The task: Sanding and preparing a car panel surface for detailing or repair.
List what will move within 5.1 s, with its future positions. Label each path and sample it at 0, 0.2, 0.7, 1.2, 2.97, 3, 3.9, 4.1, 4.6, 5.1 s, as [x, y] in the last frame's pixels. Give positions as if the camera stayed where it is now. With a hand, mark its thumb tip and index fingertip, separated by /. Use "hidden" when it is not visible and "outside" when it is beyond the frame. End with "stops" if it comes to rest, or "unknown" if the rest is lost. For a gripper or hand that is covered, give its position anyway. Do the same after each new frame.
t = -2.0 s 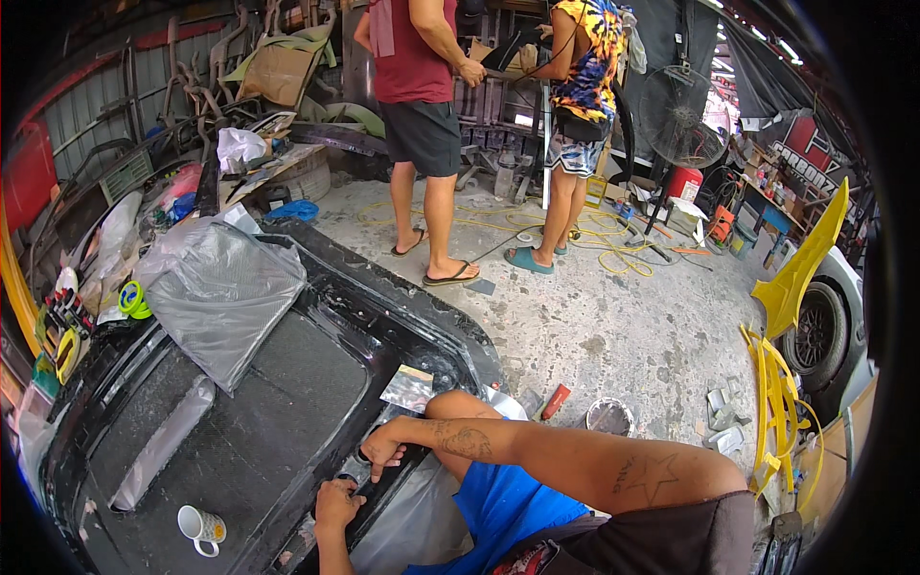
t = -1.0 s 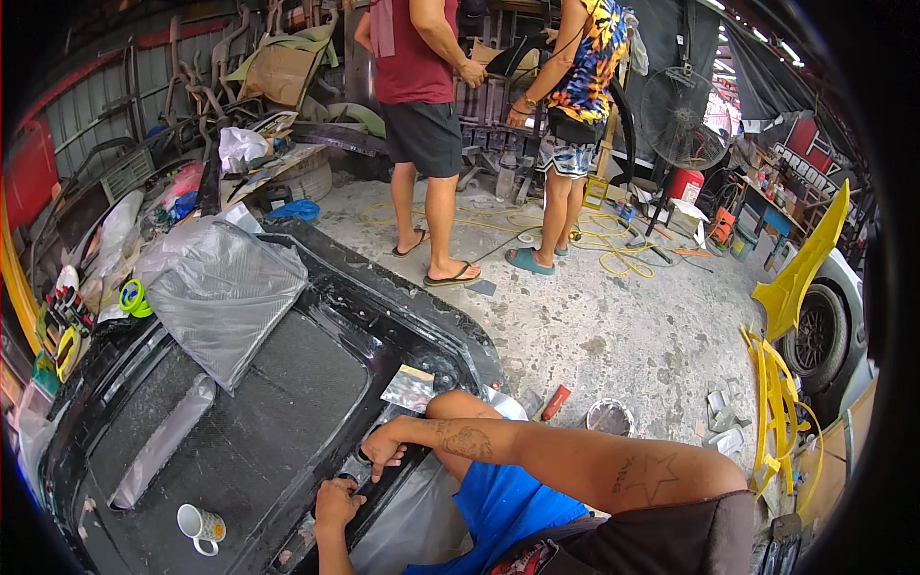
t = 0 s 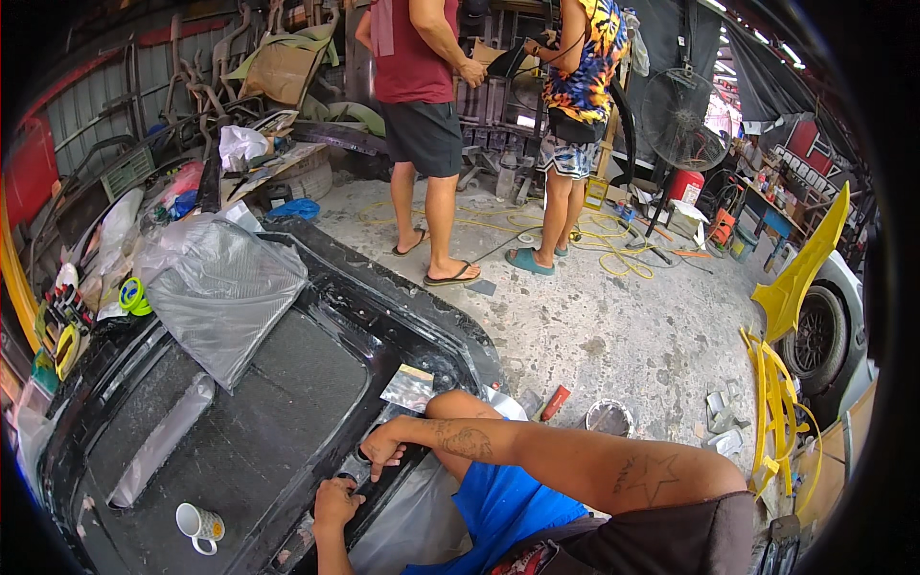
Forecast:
left hand: [362, 500]/[352, 487] [362, 500]/[353, 487] [362, 500]/[352, 488] [363, 500]/[353, 489] [368, 484]/[361, 475] [367, 486]/[359, 476] [365, 495]/[355, 483] [365, 496]/[356, 483] [358, 496]/[351, 484] [396, 400]/[396, 388]
right hand: [375, 482]/[398, 464] [375, 482]/[398, 463] [375, 482]/[397, 464] [375, 483]/[398, 464] [383, 468]/[408, 447] [381, 470]/[407, 449] [378, 478]/[404, 455] [379, 477]/[404, 455] [374, 479]/[399, 459] [372, 486]/[390, 468]

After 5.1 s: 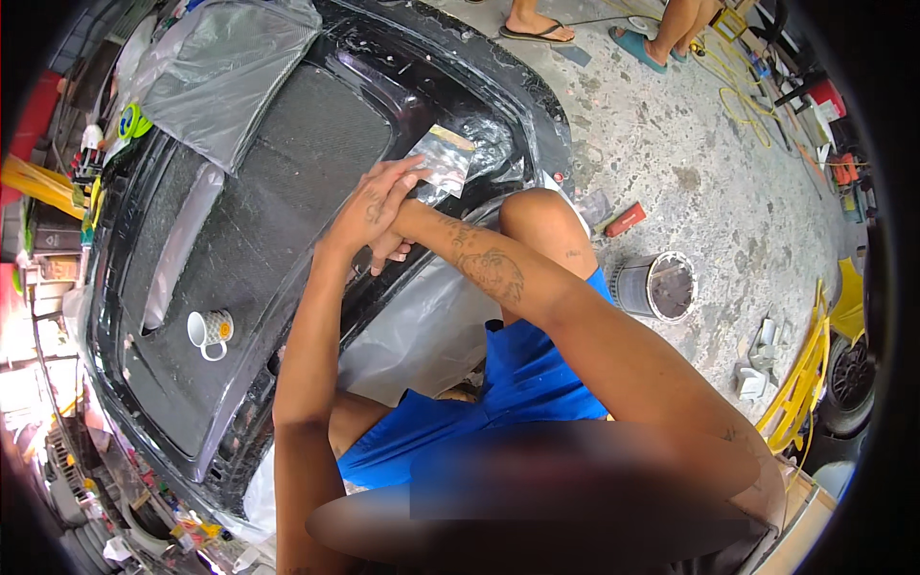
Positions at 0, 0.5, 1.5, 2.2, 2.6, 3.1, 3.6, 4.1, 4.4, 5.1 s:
left hand: [412, 176]/[416, 158] [469, 168]/[453, 191] [464, 171]/[455, 192] [363, 199]/[366, 204] [362, 289]/[349, 275] [374, 274]/[351, 265] [370, 271]/[344, 271] [378, 267]/[341, 253] [353, 297]/[330, 280] [372, 305]/[352, 304]
right hand: [378, 276]/[404, 255] [373, 277]/[397, 263] [372, 271]/[389, 260] [380, 272]/[408, 254] [381, 271]/[416, 250] [380, 267]/[417, 246] [366, 262]/[410, 239] [364, 263]/[412, 234] [370, 277]/[410, 237] [414, 269]/[436, 222]

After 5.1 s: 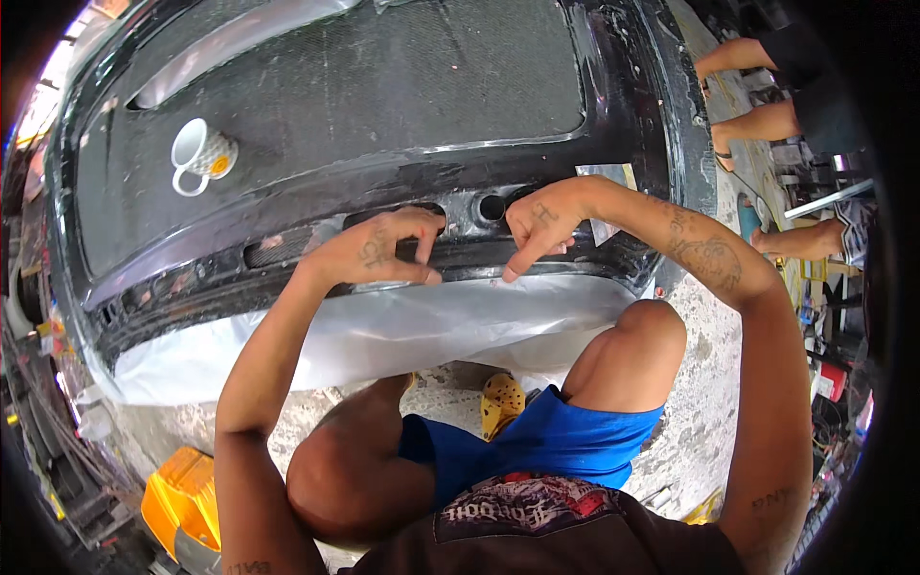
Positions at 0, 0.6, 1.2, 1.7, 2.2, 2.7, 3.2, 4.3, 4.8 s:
left hand: [433, 278]/[410, 257] [459, 280]/[471, 270] [445, 267]/[469, 271] [446, 273]/[464, 273] [442, 280]/[462, 281] [440, 286]/[459, 287] [432, 271]/[461, 273] stops
right hand: [511, 280]/[566, 253] [534, 292]/[573, 251] [536, 293]/[573, 249] [597, 288]/[610, 257] [572, 361]/[575, 330] [572, 253]/[594, 232] [578, 250]/[592, 230] [631, 206]/[629, 206] [746, 229]/[746, 242]

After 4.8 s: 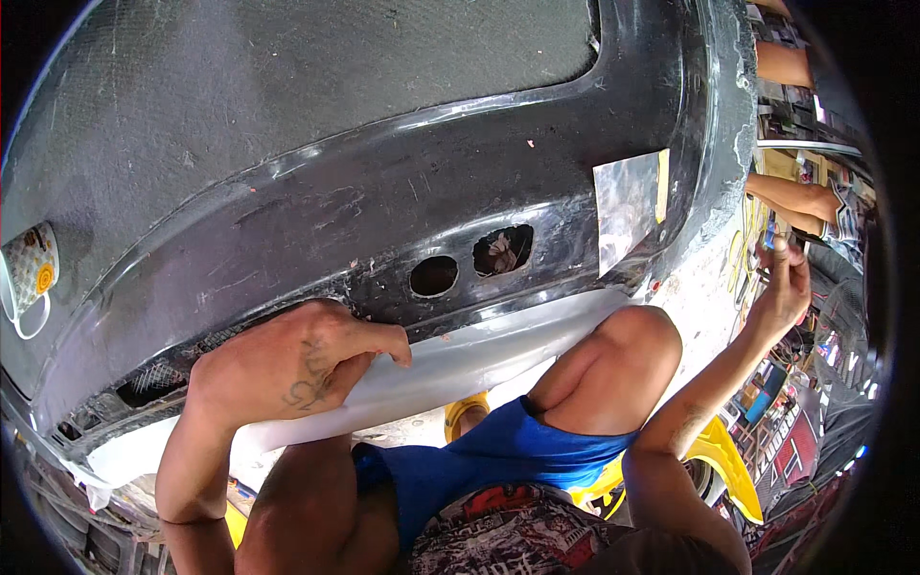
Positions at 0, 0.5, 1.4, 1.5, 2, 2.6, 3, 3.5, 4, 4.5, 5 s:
left hand: [361, 368]/[401, 361] [341, 364]/[399, 363] [355, 354]/[395, 354] [356, 355]/[396, 354] [351, 360]/[403, 358] [355, 369]/[402, 364] [354, 391]/[402, 367] [341, 399]/[403, 374] [344, 401]/[388, 382] [340, 394]/[408, 359] [317, 420]/[373, 370]
right hand: [775, 239]/[771, 250] [687, 289]/[684, 291] [682, 233]/[623, 271] [666, 222]/[610, 258] [639, 226]/[610, 256] [645, 253]/[637, 295] [694, 241]/[670, 271] [703, 242]/[678, 270] [712, 239]/[684, 264] [716, 243]/[688, 268] [710, 241]/[684, 258]

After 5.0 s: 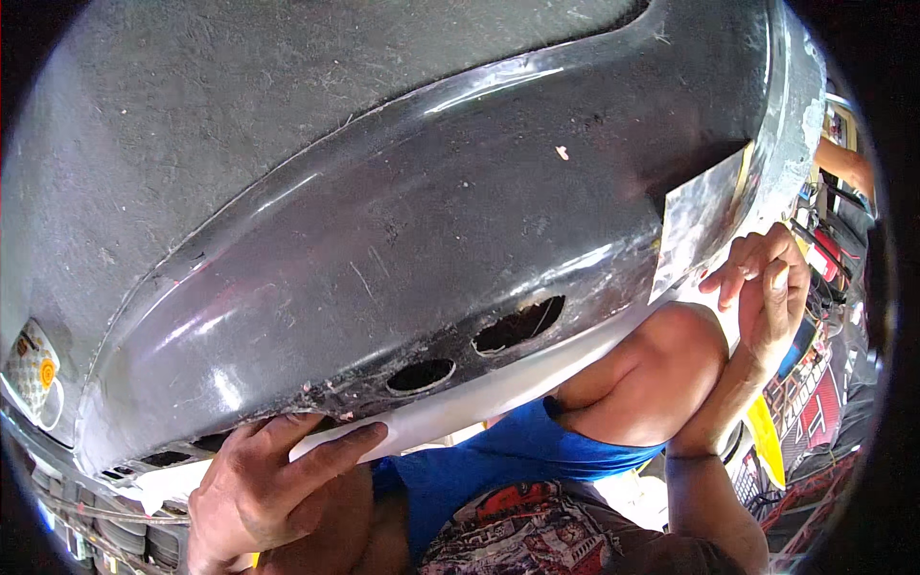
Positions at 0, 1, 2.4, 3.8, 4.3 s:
metal putty scraper with tan grip: [699, 220] [706, 231] [766, 513] [499, 341] [629, 239]
putty-smeared metal scraper: hidden hidden hidden [644, 219] [603, 217]
left hand: [326, 479]/[375, 432] [313, 528]/[323, 509] [365, 435]/[362, 419] [219, 513]/[210, 498] [212, 509]/[197, 487]
right hand: [789, 270]/[752, 274] [711, 240]/[754, 158] unknown

